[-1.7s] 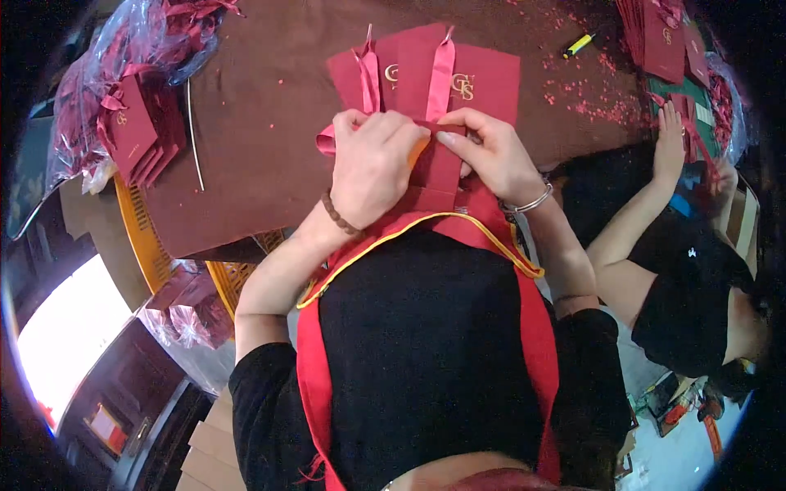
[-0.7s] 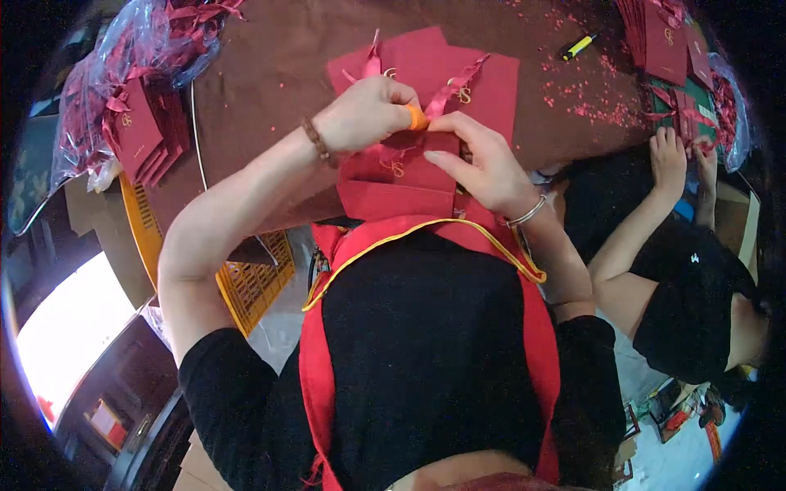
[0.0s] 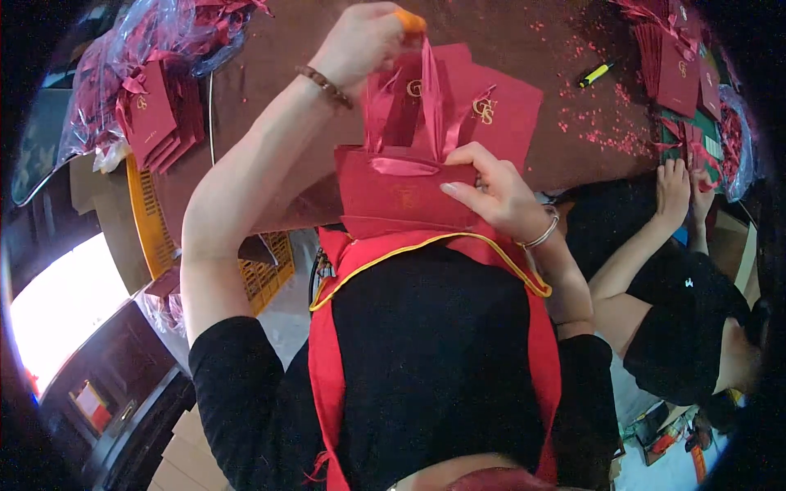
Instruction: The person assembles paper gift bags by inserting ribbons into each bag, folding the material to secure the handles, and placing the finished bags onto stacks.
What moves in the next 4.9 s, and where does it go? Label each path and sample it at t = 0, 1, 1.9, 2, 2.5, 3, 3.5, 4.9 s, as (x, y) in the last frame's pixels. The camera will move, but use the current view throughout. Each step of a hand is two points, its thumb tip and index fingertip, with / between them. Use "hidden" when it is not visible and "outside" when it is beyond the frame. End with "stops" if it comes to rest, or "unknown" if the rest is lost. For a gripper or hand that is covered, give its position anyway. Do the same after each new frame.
red gift bag with gold logo and ribbon handles: (405, 191) (420, 167) (146, 116) stops
red gift bag with gold logo: (494, 120) (494, 120) (481, 132) (470, 123) (456, 130) (449, 131) stops
left hand: (400, 23)/(413, 30) (387, 145)/(382, 86) (189, 60)/(167, 63) (210, 58)/(192, 48) (382, 81)/(390, 59) outside outside (302, 1)/outside
right hand: (448, 189)/(449, 166) (475, 122)/(493, 99) (538, 120)/(541, 110) (529, 111)/(535, 100) (490, 110)/(518, 80) (536, 135)/(542, 118) (719, 187)/(702, 119) (688, 200)/(689, 145)

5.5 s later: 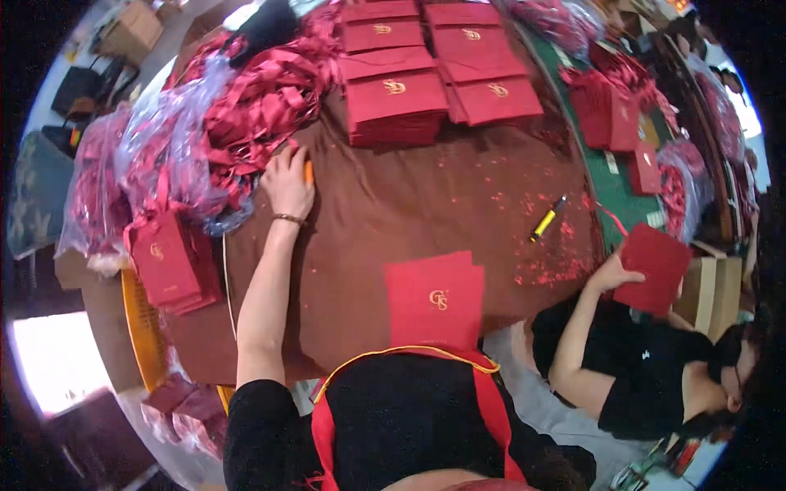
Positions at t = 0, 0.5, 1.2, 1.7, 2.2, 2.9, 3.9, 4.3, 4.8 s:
red gift bag with gold logo: (436, 308) (436, 308) (436, 308) (436, 308) (418, 308) (431, 319) (425, 328) stops
pink satin ribbon: hidden hidden hidden (301, 223) (344, 240) (361, 252) (367, 257) (367, 256) (369, 268)
left hand: (307, 165)/(302, 149) (313, 162)/(306, 146) (301, 172)/(293, 153) (355, 254)/(360, 223) (346, 288)/(351, 276) (365, 297)/(367, 279) (392, 300)/(386, 281) (395, 298)/(392, 273) (399, 303)/(407, 282)
right hand: (644, 285)/(641, 234) (644, 274)/(642, 224) (662, 274)/(648, 245) (472, 299)/(474, 274) (395, 314)/(402, 276) (429, 280)/(421, 275) (415, 303)/(404, 283) (412, 304)/(403, 283) (413, 305)/(401, 290)

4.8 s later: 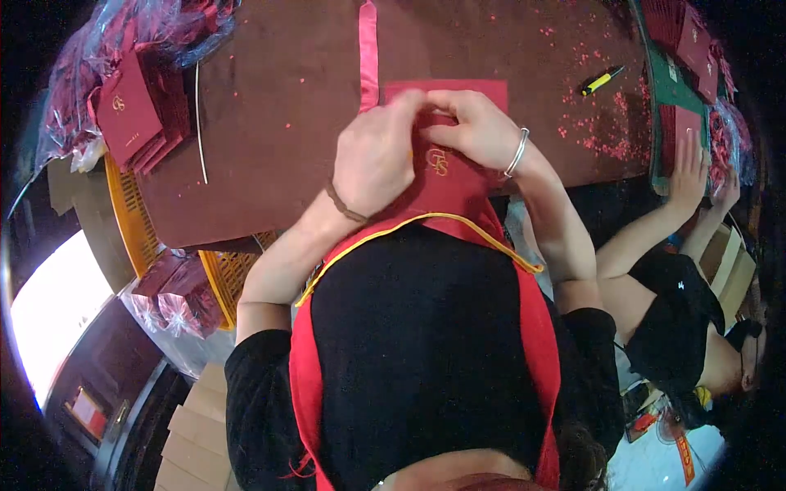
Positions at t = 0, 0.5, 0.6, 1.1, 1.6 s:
red gift bag with gold logo: (437, 169) (431, 174) (431, 176) (429, 180) (425, 181)
pink satin ribbon: (368, 74) (367, 71) (365, 68) (372, 59) (369, 55)
left hand: (405, 124)/(419, 94) (401, 135)/(399, 106) (403, 136)/(397, 112) (388, 118)/(394, 111) (401, 116)/(396, 116)

